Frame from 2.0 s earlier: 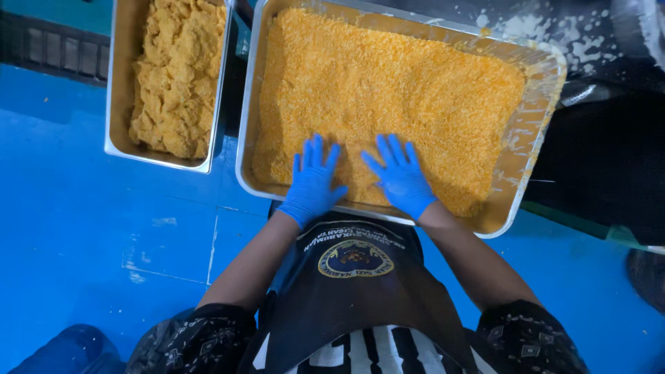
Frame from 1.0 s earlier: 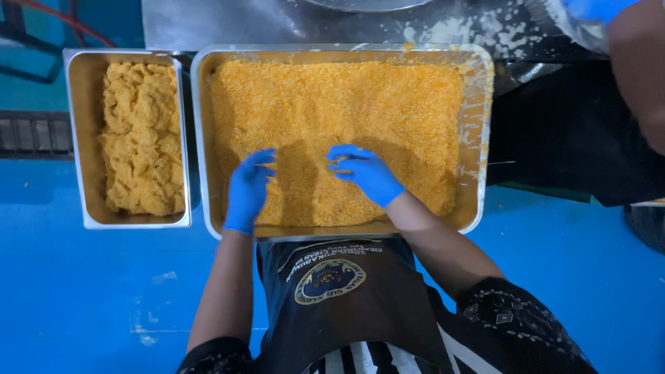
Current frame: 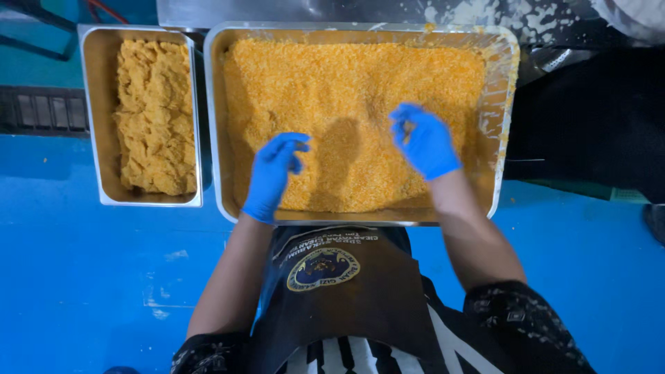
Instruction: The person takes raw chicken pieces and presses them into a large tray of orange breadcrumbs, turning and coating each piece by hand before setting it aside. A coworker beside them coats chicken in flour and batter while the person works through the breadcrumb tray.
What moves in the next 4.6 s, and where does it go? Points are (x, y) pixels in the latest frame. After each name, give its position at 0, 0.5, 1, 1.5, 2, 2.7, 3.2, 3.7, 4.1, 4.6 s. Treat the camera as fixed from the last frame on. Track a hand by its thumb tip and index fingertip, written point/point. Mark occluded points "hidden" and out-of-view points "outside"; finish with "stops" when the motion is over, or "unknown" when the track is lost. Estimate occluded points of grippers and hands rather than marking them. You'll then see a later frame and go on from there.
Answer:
left hand: (293, 141)/(305, 138) (281, 173)/(286, 144) (280, 195)/(282, 178) (270, 188)/(272, 171) (272, 183)/(274, 169) (265, 183)/(268, 168) (275, 187)/(275, 182) (278, 195)/(275, 195) (277, 191)/(272, 192) (274, 183)/(268, 187)
right hand: (412, 110)/(404, 105) (343, 145)/(329, 142) (230, 125)/(235, 96) (366, 151)/(384, 112) (344, 103)/(371, 54) (296, 191)/(279, 157) (374, 191)/(372, 174) (277, 142)/(271, 132) (257, 131)/(251, 120) (300, 112)/(295, 107)

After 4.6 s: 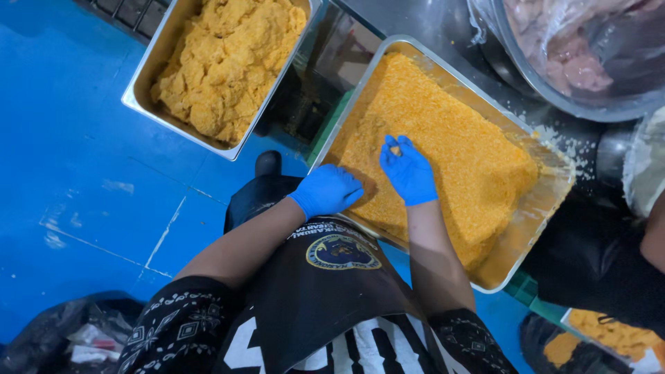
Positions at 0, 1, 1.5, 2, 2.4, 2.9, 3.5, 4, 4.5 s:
left hand: (360, 194)/(348, 193) (355, 193)/(348, 191) (351, 193)/(350, 188) (347, 192)/(349, 185) (348, 193)/(361, 170) (347, 190)/(357, 169) (352, 188)/(360, 173) (354, 180)/(357, 173) (352, 178)/(352, 174)
right hand: (406, 145)/(402, 138) (345, 186)/(345, 155) (442, 185)/(473, 168) (386, 216)/(420, 187) (360, 188)/(385, 158) (441, 176)/(482, 170) (364, 198)/(372, 171) (410, 206)/(418, 185) (458, 242)/(467, 233)

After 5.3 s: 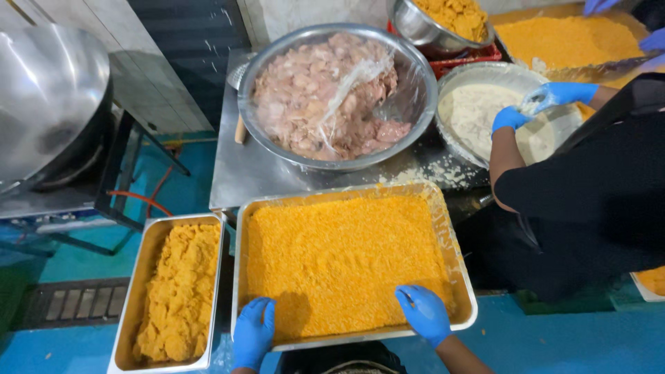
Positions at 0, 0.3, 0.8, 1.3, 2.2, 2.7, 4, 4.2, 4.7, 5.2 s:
left hand: (272, 305)/(270, 300) (269, 306)/(269, 303) (268, 309)/(268, 304) (261, 309)/(264, 301) (264, 287)/(249, 272) outside outside outside outside outside
right hand: (398, 294)/(399, 291) (390, 302)/(391, 299) (392, 293)/(391, 288) (387, 297)/(387, 300) (302, 264)/(304, 261) outside outside outside outside outside

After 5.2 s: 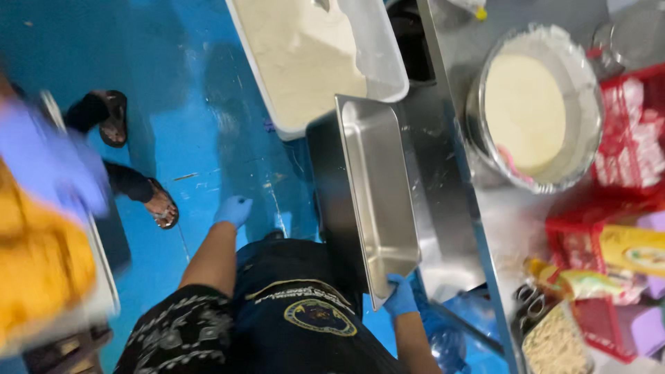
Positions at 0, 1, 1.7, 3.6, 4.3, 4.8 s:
empty stainless steel pan: (369, 197) outside outside outside outside hidden
left hand: (255, 197)/(247, 199) (26, 34)/(46, 52) outside outside (52, 53)/(61, 56) (130, 61)/(140, 49)
right hand: (389, 272)/(381, 263) outside outside outside outside outside

